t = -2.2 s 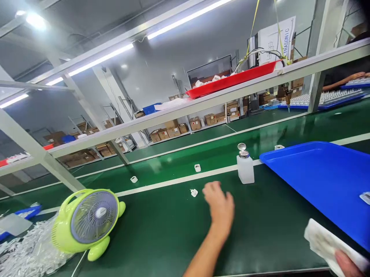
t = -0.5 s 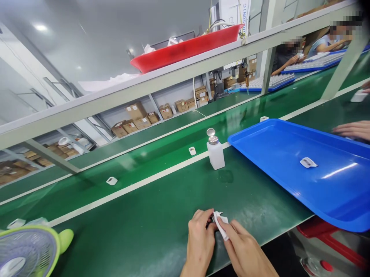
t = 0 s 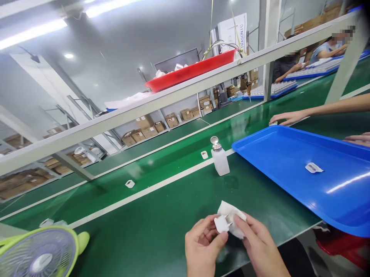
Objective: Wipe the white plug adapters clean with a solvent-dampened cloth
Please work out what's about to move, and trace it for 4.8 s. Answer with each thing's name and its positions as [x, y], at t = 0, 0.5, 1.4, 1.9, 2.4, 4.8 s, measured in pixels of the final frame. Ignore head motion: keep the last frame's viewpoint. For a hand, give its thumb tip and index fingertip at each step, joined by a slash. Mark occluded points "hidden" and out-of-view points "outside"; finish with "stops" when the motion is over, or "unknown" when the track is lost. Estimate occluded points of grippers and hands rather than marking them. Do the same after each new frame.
white plug adapter: [222, 224] [216, 226] [236, 248] [231, 245] [233, 243] [241, 240]
white wiping cloth: [234, 217] [233, 240] [248, 240] [273, 229] hidden [286, 214]
left hand: [227, 232]/[219, 218] [225, 230]/[214, 224] [247, 254]/[233, 240] [227, 238]/[230, 248] [231, 234]/[231, 239] [250, 239]/[234, 230]
right hand: [234, 215]/[225, 211] [244, 250]/[233, 226] [252, 252]/[239, 226] [263, 239]/[255, 221] unknown

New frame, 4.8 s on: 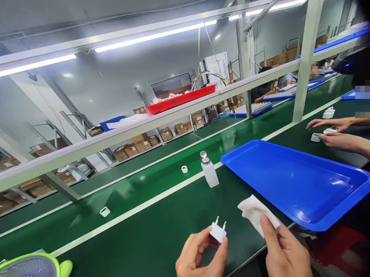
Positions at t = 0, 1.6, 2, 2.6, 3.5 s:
white plug adapter: [217, 232] hidden [293, 198] [277, 184] [262, 171]
white wiping cloth: [257, 213] hidden hidden [330, 193] [226, 227]

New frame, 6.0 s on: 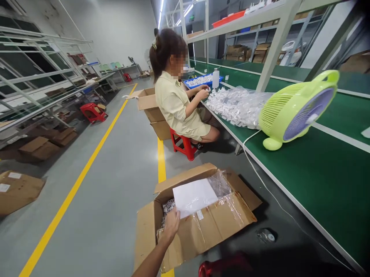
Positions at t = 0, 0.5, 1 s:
large white paper sheet: hidden [220, 240] [238, 262]

